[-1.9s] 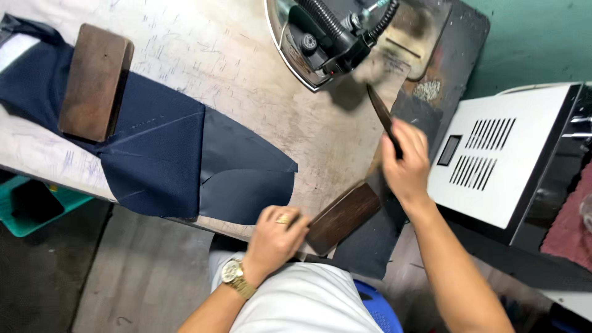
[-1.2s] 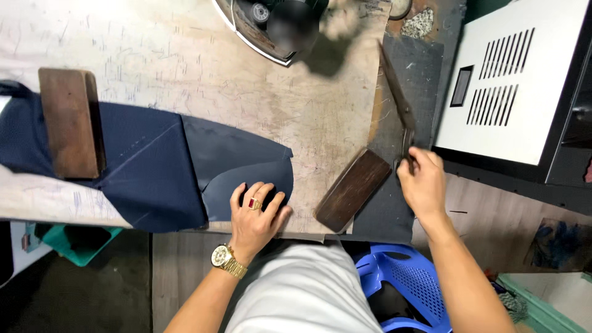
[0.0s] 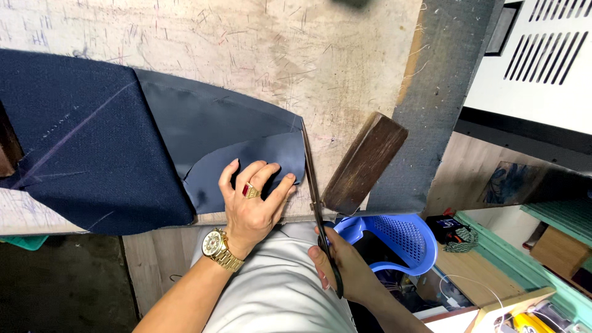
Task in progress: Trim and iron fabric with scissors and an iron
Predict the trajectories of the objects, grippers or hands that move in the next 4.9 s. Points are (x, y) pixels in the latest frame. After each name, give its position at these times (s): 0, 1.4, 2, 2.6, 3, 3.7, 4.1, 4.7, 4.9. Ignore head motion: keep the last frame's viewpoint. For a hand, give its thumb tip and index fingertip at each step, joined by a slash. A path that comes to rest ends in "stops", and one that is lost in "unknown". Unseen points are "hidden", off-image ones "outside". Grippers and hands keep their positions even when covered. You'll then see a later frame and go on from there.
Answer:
large tailor's scissors: (315, 203) (319, 199) (323, 198) (321, 193) (337, 206) (421, 133) (387, 82) (458, 29) (458, 29)
navy fabric sleeve with grey lining: (116, 148) (118, 145) (121, 146) (123, 144) (118, 155) (98, 157) (98, 157) (54, 154) (46, 144)
small dark wooden block: (365, 164) (365, 164) (365, 164) (365, 164) (365, 164) (416, 116) (420, 122) stops
left hand: (291, 183)/(292, 178) (292, 182)/(292, 176) (292, 181)/(292, 175) (294, 182)/(293, 176) (300, 193)/(302, 185) (361, 262)/(339, 251) (300, 197)/(310, 185) (165, 89)/(144, 68) (144, 85)/(130, 82)
right hand: (310, 247)/(307, 239) (315, 243)/(317, 231) (320, 244)/(322, 234) (318, 238)/(321, 229) (342, 250)/(323, 231) (388, 178)/(408, 151) (349, 129)/(371, 99) (163, 153)/(162, 127) (241, 128)/(264, 109)

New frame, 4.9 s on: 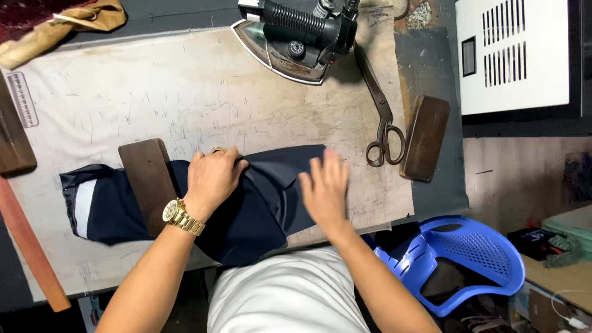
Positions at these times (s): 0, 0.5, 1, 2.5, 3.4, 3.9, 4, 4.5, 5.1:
navy fabric sleeve with grey lining: (211, 202) (209, 197) (209, 189) (214, 180) (212, 187) stops
left hand: (243, 163)/(235, 164) (231, 159)/(221, 162) (252, 149)/(252, 146) (281, 152)/(270, 155) (269, 163)/(264, 164) (268, 161)/(268, 155) (265, 161)/(266, 156) (271, 166)/(278, 164) (277, 167)/(279, 157)
right hand: (301, 174)/(313, 159) (316, 162)/(322, 151) (365, 131)/(367, 118) (287, 160)/(285, 161) (287, 188)/(285, 182) (276, 176)/(273, 163) (275, 178)/(272, 164) (272, 196)/(274, 179) (291, 188)/(291, 178)

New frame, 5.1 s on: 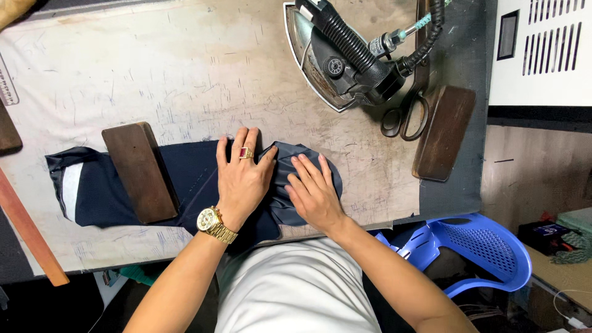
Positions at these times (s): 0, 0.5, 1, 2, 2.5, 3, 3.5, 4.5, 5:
steam iron with black handle: (344, 58) (344, 58) (344, 58) (344, 58) (344, 58) (344, 58) (344, 58) (344, 58) (336, 107)
left hand: (272, 159)/(274, 148) (273, 153)/(271, 143) (272, 153)/(271, 142) (272, 155)/(273, 141) (271, 156)/(270, 143) (275, 173)/(270, 167) (276, 169)/(271, 162) stops
right hand: (286, 184)/(287, 173) (291, 174)/(289, 168) (281, 153)/(291, 145) (313, 165)/(316, 155) (294, 186)/(287, 178) (298, 168)/(288, 163) (308, 172)/(301, 162) (348, 107)/(354, 87) (321, 100)/(338, 104)

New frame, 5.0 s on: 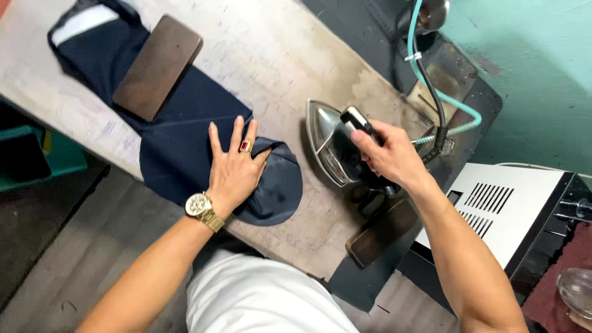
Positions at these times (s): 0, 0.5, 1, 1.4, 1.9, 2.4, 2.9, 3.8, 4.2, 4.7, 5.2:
steam iron with black handle: (350, 150) (316, 178) (312, 169) (313, 172) (313, 172) (311, 171) (321, 175) (381, 134) (384, 129) (387, 117) (393, 120)
small dark wooden block: (382, 233) (382, 233) (382, 233) (375, 239) (353, 243) (341, 248) (282, 222) (290, 182) (286, 183) (322, 201) (352, 243)
left hand: (266, 162)/(269, 151) (260, 162)/(267, 151) (292, 226)/(304, 222) (350, 271)/(371, 252) (337, 264)/(347, 250) (327, 259)/(339, 247) (296, 242)/(282, 221) (309, 196)/(295, 180) (306, 194)/(290, 179) (340, 217)/(323, 197) (339, 247)/(340, 230)
right hand: (353, 132)/(358, 145) (301, 189)/(317, 173) (296, 176)/(320, 169) (298, 180)/(321, 172) (296, 180)/(324, 170) (295, 177)/(323, 167) (302, 181)/(329, 169) (376, 113)/(390, 120) (383, 105)/(392, 113) (393, 83)/(405, 77) (389, 145)/(398, 126)

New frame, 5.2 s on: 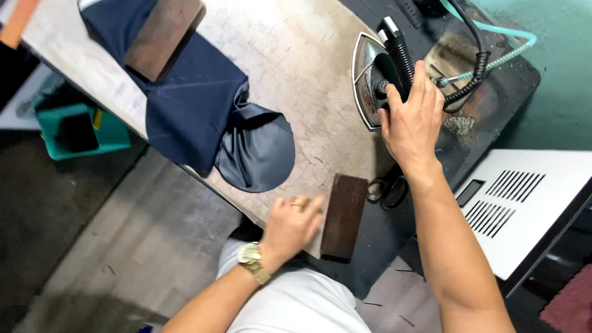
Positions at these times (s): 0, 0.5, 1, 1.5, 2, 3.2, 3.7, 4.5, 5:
large tailor's scissors: (395, 179) (395, 179) (395, 179) (395, 179) (395, 179) (408, 173) (374, 202) (315, 162) (309, 159)
navy fabric sleeve with grey lining: (190, 97) (190, 97) (198, 96) (201, 100) (202, 99) (178, 79) (179, 90) stops
wide brown wooden block: (165, 35) (165, 35) outside outside stops
left hand: (322, 215)/(324, 198) (207, 80)/(217, 73) (221, 12)/outside (174, 91)/(180, 81) (199, 88)/(206, 87) (302, 165)/(289, 145) (304, 155)/(288, 147) (285, 150)/(285, 150) (285, 150)/(285, 150)
right hand: (384, 112)/(392, 89) (248, 153)/(250, 141) (249, 140)/(254, 131) (256, 154)/(263, 145) (256, 159)/(262, 151) (391, 208)/(409, 195) (366, 238)/(358, 233) (318, 192)/(330, 202) (313, 189)/(320, 198)

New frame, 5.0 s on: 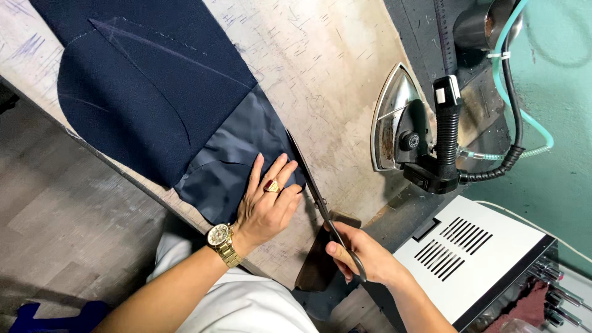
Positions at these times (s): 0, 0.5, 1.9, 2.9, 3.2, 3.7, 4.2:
large tailor's scissors: (320, 202) (319, 191) (303, 145) (290, 126) (347, 187) (394, 269) (403, 235)
navy fabric sleeve with grey lining: (159, 81) (159, 81) (161, 72) (157, 66) (121, 58) (123, 64) (123, 64)
left hand: (299, 192)/(297, 190) (299, 194)/(296, 192) (292, 200)/(292, 199) (295, 196)/(292, 178) (233, 149)/(222, 103) (299, 245)/(311, 207) (300, 325)/(299, 315)
right hand: (326, 245)/(322, 244) (328, 237)/(319, 226) (316, 193)/(318, 193) (307, 169)/(297, 169) (346, 235)/(333, 216) (364, 282)/(377, 282) (373, 254)/(388, 249)

